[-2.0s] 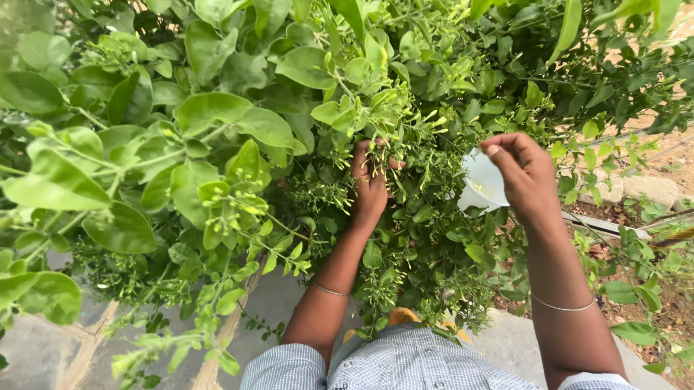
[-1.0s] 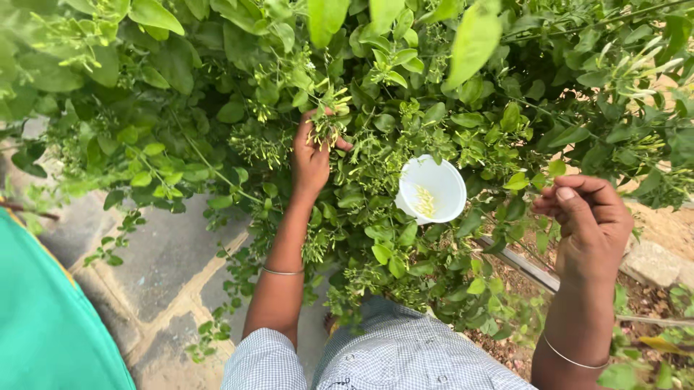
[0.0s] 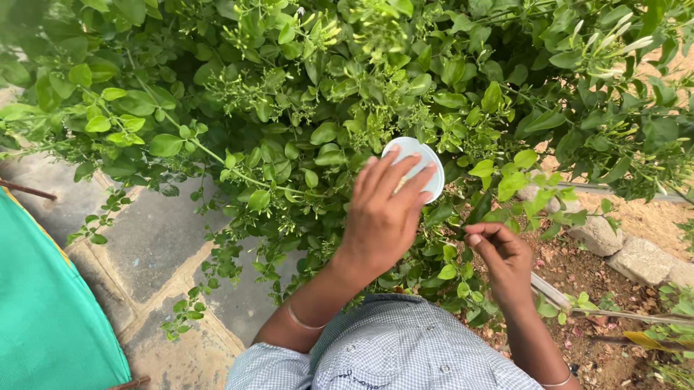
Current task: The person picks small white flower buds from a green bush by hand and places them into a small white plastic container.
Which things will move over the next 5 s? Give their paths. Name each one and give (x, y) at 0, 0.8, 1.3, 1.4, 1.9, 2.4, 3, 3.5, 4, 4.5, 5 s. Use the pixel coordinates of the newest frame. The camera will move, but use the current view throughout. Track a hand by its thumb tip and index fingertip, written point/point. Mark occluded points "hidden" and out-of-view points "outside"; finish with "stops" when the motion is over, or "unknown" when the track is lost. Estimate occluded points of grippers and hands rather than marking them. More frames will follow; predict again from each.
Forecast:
small white flower bud: hidden hidden hidden hidden hidden (419, 171) (444, 162) (431, 168) (414, 173) hidden hidden
small white flower bud: hidden hidden hidden hidden hidden hidden hidden (419, 158) (414, 157) (392, 146) (384, 179)
left hand: (420, 193)/(427, 162) (441, 155)/(453, 144) (409, 164)/(413, 153) (408, 162)/(410, 150) (401, 157)/(406, 144) (407, 156)/(410, 114) (419, 143)/(431, 127) (416, 150)/(428, 140) (417, 148)/(428, 138) (426, 153)/(431, 147) (426, 148)/(435, 139)
right hand: (475, 237)/(472, 229) (477, 270)/(472, 261) (449, 182)/(449, 163) (429, 167)/(429, 145) (419, 157)/(417, 128) (436, 157)/(441, 123) (449, 152)/(461, 121) (434, 163)/(460, 123) (421, 175)/(422, 163) (409, 164)/(402, 142) (397, 196)/(389, 179)

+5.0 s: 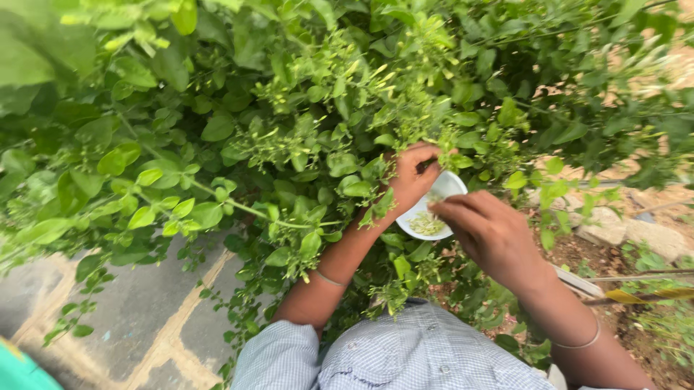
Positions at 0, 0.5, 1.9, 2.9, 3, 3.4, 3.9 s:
small white flower bud: (430, 206) (419, 196) hidden hidden hidden hidden hidden
left hand: (441, 163)/(449, 154) (359, 167)/(362, 145) (285, 115)/(279, 99) (284, 118)/(278, 108) stops
right hand: (446, 221)/(438, 205) (433, 204)/(425, 188) (339, 145)/(334, 132) (337, 126)/(318, 109) (347, 106)/(344, 84) (340, 106)/(356, 75) (360, 98)/(367, 93)

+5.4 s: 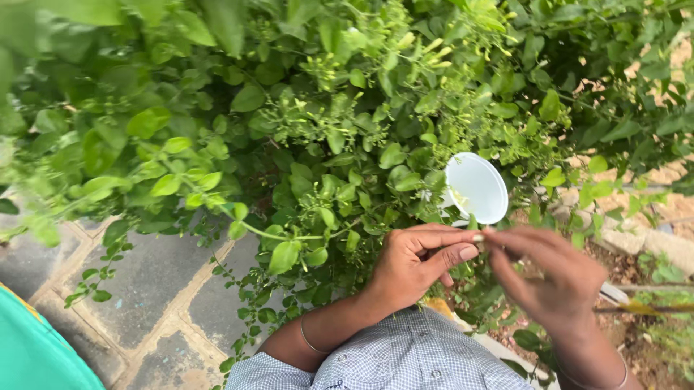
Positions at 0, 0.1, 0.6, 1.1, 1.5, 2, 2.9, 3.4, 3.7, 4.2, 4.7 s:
small white flower bud: (477, 238) (503, 216) hidden hidden hidden hidden hidden hidden hidden hidden hidden
left hand: (467, 253)/(477, 235) (472, 252)/(480, 234) (452, 304)/(458, 284) (545, 317)/(543, 295) (529, 283)/(520, 256) (493, 269)/(486, 266) (485, 273)/(479, 262) (506, 265)/(501, 241) (521, 264)/(497, 235) (509, 258)/(491, 237) (517, 257)/(497, 236)
right hand: (491, 245)/(492, 228) (509, 226)/(508, 212) (546, 217)/(539, 203) (604, 271)/(595, 255) (578, 269)/(569, 249) (563, 258)/(553, 248) (517, 301)/(514, 288) (520, 226)/(517, 215) (520, 229)/(519, 220) (512, 235)/(509, 224) (517, 234)/(520, 229)

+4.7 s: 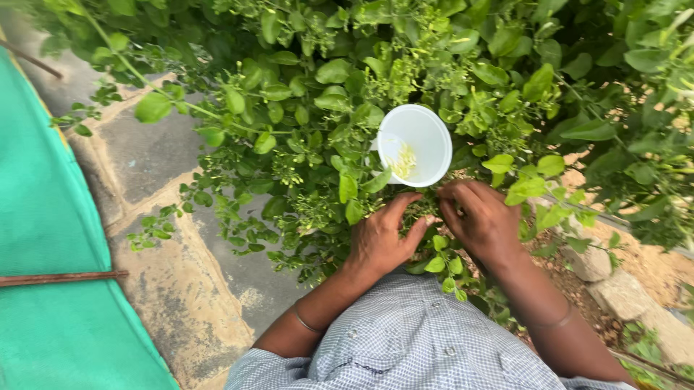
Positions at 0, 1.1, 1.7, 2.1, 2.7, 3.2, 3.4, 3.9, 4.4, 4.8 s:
left hand: (429, 220)/(420, 193) (429, 225)/(419, 200) (423, 227)/(414, 203) (423, 232)/(415, 206) (434, 241)/(438, 221) (499, 228)/(503, 194) (492, 238)/(485, 212) (471, 247)/(471, 232) (470, 245)/(470, 233) (468, 247)/(467, 236)
right hand: (443, 200)/(445, 194) (468, 201)/(455, 167) (488, 200)/(481, 181) (437, 203)/(432, 178) (503, 224)/(509, 208) (461, 237)/(469, 215) (465, 255)/(467, 240) (485, 196)/(496, 176) (485, 191)/(488, 179) (537, 219)/(536, 213)

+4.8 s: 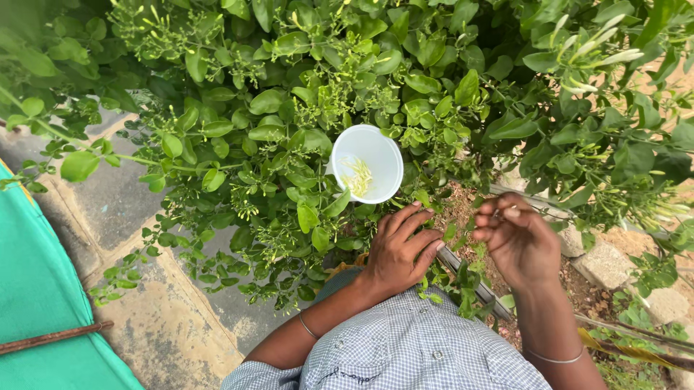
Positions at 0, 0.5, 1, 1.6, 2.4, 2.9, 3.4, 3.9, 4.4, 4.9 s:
left hand: (439, 246)/(437, 235) (440, 245)/(437, 235) (439, 246)/(438, 235) (442, 247)/(443, 228) (444, 239)/(432, 201) (439, 213)/(438, 203) (440, 201)/(445, 166) (419, 202)/(418, 195) (412, 205)/(411, 196) (407, 211)/(407, 201)
right hand: (498, 210)/(496, 204) (443, 183)/(450, 168) (447, 175)/(455, 161) (502, 226)/(504, 220) (441, 215)/(454, 177) (464, 221)/(471, 195) (454, 216)/(453, 207) (461, 223)/(454, 214) (443, 185)/(442, 174) (443, 171)/(464, 155)

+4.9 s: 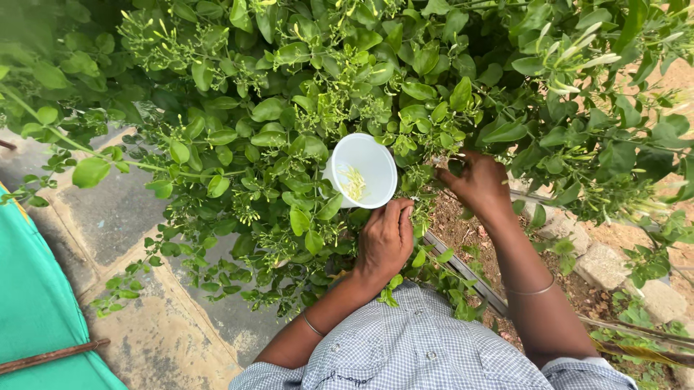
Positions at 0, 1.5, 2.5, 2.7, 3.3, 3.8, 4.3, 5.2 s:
left hand: (406, 212)/(406, 202) (415, 218)/(415, 213) (428, 226)/(428, 218) (428, 226)/(428, 219) (457, 208)/(455, 183) (460, 190)/(470, 172) (440, 182)/(446, 174) (425, 192)/(439, 181)
right hand: (440, 173)/(460, 157) (454, 180)/(457, 165) (505, 218)/(499, 220) (504, 209)/(500, 205) (491, 184)/(498, 177) (478, 204)/(481, 195) (489, 189)/(500, 184) (513, 209)/(499, 203)

